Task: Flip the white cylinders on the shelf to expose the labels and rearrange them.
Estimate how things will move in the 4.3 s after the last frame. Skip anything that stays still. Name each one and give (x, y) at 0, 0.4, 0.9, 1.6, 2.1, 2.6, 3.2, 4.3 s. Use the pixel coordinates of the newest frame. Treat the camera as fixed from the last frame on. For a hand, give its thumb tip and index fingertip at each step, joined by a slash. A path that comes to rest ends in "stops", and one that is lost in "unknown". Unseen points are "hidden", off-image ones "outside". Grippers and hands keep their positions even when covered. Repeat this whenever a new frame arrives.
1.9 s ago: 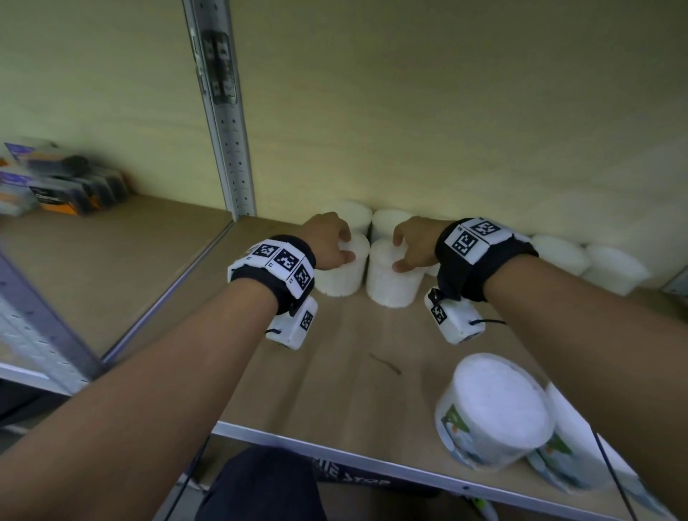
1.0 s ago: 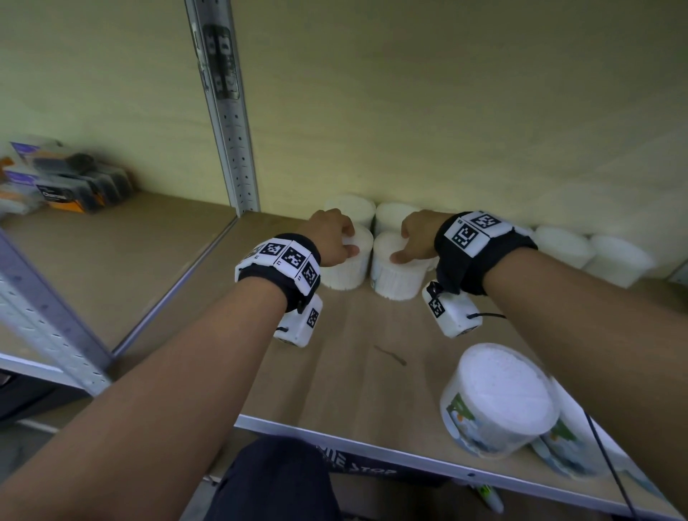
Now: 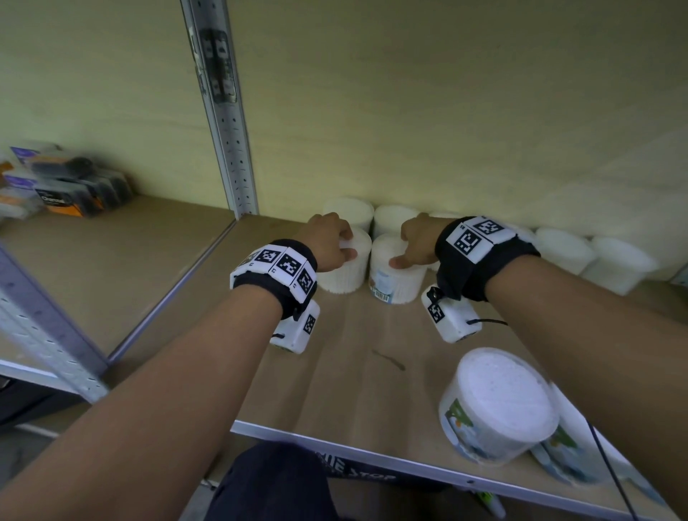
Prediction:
left hand: (354, 250)/(347, 232) (354, 250)/(347, 232) (355, 249)/(348, 232) (355, 249)/(348, 231) (354, 250)/(348, 232) (329, 248)/(358, 244) (352, 246)/(348, 229) (337, 248)/(352, 234)
right hand: (387, 257)/(409, 237) (413, 260)/(395, 231) (387, 258)/(408, 238) (387, 263)/(404, 242) (396, 268)/(394, 236) (394, 266)/(400, 238) (391, 263)/(400, 238) (389, 269)/(403, 242)

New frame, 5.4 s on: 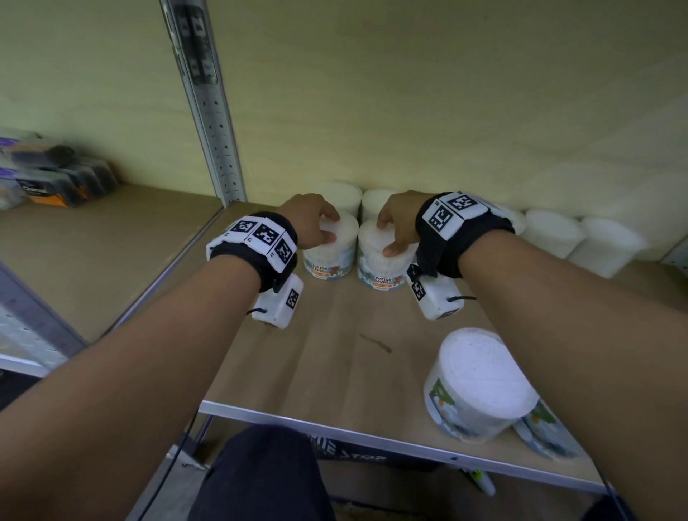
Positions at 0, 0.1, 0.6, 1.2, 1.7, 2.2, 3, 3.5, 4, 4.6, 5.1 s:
white cylindrical cotton swab tub: (330, 249) (329, 251) (311, 291) (298, 350) (306, 364) (310, 365) hidden hidden hidden hidden hidden
white cylindrical cotton swab tub: (384, 257) (383, 259) (374, 303) (377, 367) (388, 378) (387, 372) hidden hidden hidden hidden hidden
left hand: (335, 235)/(335, 214) (334, 238)/(335, 216) (316, 279)/(322, 252) (306, 339)/(314, 305) (315, 352)/(323, 316) (403, 284)/(404, 255) (572, 223)/(558, 205) (575, 230)/(559, 215) stops
right hand: (377, 248)/(387, 221) (382, 254)/(385, 224) (371, 311)/(373, 268) (379, 379)/(373, 319) (390, 391)/(380, 330) (480, 298)/(483, 281) (623, 231)/(630, 221) (606, 234)/(617, 220) (629, 242)/(610, 223) (602, 232)/(620, 221) (613, 223)/(613, 209)

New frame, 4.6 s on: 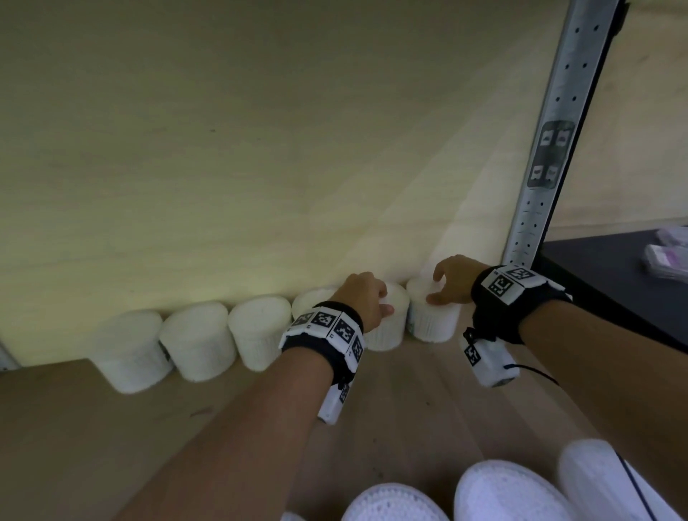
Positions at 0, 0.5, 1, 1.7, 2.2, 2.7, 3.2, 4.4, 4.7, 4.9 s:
left hand: (392, 304)/(381, 288) (391, 304)/(381, 290) (392, 305)/(382, 291) (391, 304)/(382, 289) (390, 304)/(382, 290) (390, 304)/(382, 291) (381, 307)/(384, 291) (398, 290)/(382, 277) (398, 302)/(380, 284) (381, 303)/(388, 285)
right hand: (423, 294)/(438, 275) (427, 283)/(427, 267) (423, 293)/(427, 274) (419, 291)/(438, 276) (430, 290)/(430, 269) (432, 299)/(429, 272) (430, 296)/(427, 271) (433, 296)/(434, 277) stops

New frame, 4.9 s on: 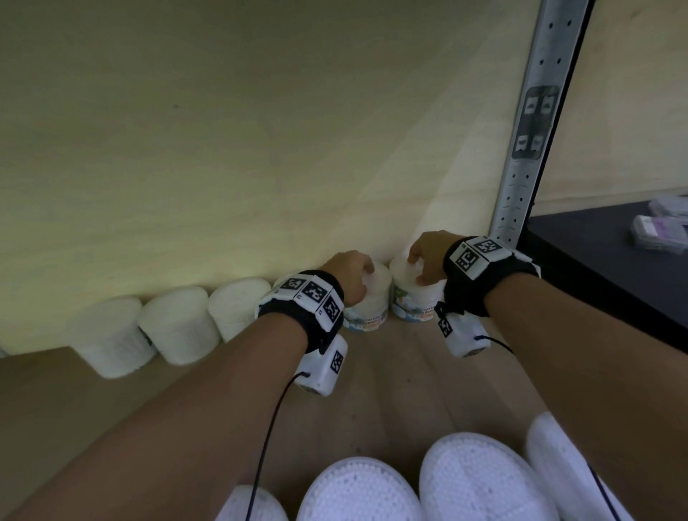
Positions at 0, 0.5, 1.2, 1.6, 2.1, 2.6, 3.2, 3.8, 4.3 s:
white cylindrical cotton swab tub: (237, 308) (237, 308) (237, 308) (237, 308) (237, 308) (237, 308) (237, 308) (240, 322) (239, 323)
white cylindrical cotton swab tub: (288, 280) (288, 280) (288, 280) (288, 280) (288, 280) (288, 280) (288, 280) (284, 313) (284, 315)
white cylindrical cotton swab tub: (367, 300) (368, 300) (373, 311) (398, 359) (413, 379) (432, 405) (424, 406) stops
white cylindrical cotton swab tub: (415, 291) (415, 290) (422, 303) (458, 344) (498, 389) (505, 391) (500, 395) hidden hidden
left hand: (362, 282)/(371, 265) (381, 279)/(363, 267) (389, 292)/(372, 281) (422, 339)/(397, 322) unknown
right hand: (416, 277)/(413, 255) (417, 278)/(419, 258) (422, 293)/(418, 266) (464, 346)/(459, 303) (514, 402)/(499, 348) (516, 390)/(494, 343) (343, 296)/(347, 282) (292, 298)/(316, 282) (316, 283)/(300, 276)

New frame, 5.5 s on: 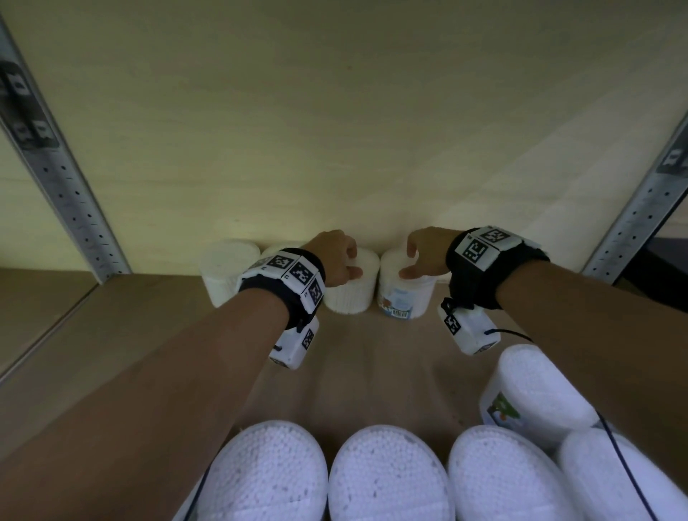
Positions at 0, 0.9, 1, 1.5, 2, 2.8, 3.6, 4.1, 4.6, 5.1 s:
white cylindrical cotton swab tub: (350, 285) (350, 284) (350, 284) (349, 284) (349, 284) (351, 285) (350, 285) (352, 285) (352, 285) (358, 320)
white cylindrical cotton swab tub: (406, 286) (405, 286) (406, 286) (405, 285) (405, 285) (405, 286) (405, 285) (405, 285) (405, 286) (417, 325)
left hand: (361, 268)/(351, 253) (361, 269)/(351, 254) (361, 269)/(351, 254) (361, 269)/(351, 254) (342, 269)/(359, 258) (356, 269)/(355, 251) (354, 270)/(361, 249) (366, 268)/(354, 247) (362, 271)/(358, 253) (370, 311)/(361, 293)
right hand: (397, 269)/(415, 256) (394, 271)/(410, 253) (401, 274)/(406, 250) (413, 274)/(398, 251) (413, 276)/(398, 252) (413, 277)/(399, 253) (413, 277)/(399, 252) (412, 276)/(398, 251) (413, 278)/(398, 253) (428, 293)/(426, 278)

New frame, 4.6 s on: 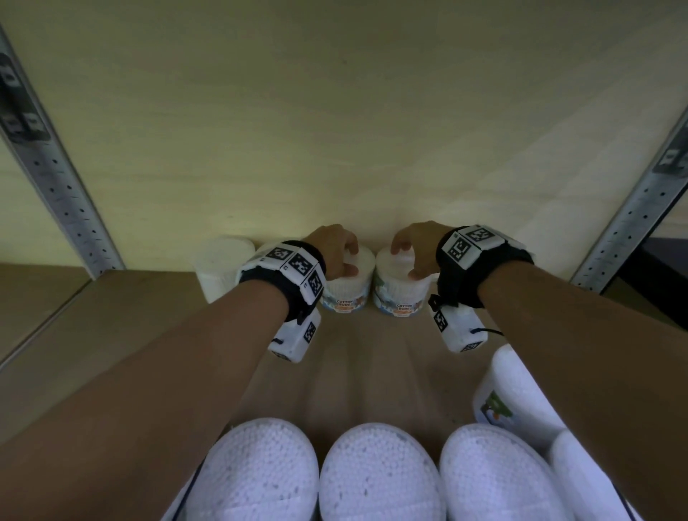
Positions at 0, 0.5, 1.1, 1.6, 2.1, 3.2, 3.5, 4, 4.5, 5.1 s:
white cylindrical cotton swab tub: (221, 266) (221, 266) (221, 266) (221, 266) (221, 266) (227, 276) stops
white cylindrical cotton swab tub: (269, 268) (269, 268) (269, 268) (269, 268) (269, 268) (249, 274) stops
white cylindrical cotton swab tub: (347, 283) (353, 316) (361, 368) (367, 373) (363, 381) (370, 390) stops
white cylindrical cotton swab tub: (401, 284) (412, 323) (430, 378) (437, 383) (446, 388) (444, 395) stops
left hand: (357, 269)/(354, 250) (364, 309)/(356, 290) (372, 376)/(368, 338) (378, 393)/(366, 352) (382, 396)/(377, 355) (229, 261)/(227, 240) (234, 257)/(230, 239) (233, 259)/(232, 242) stops
right hand: (409, 276)/(394, 251) (423, 291)/(421, 276) (456, 378)/(428, 334) (458, 404)/(427, 354) (455, 401)/(431, 354) (279, 255)/(296, 243) (273, 266)/(291, 247) (296, 261)/(282, 244) (266, 264)/(296, 246) (268, 258)/(293, 251)

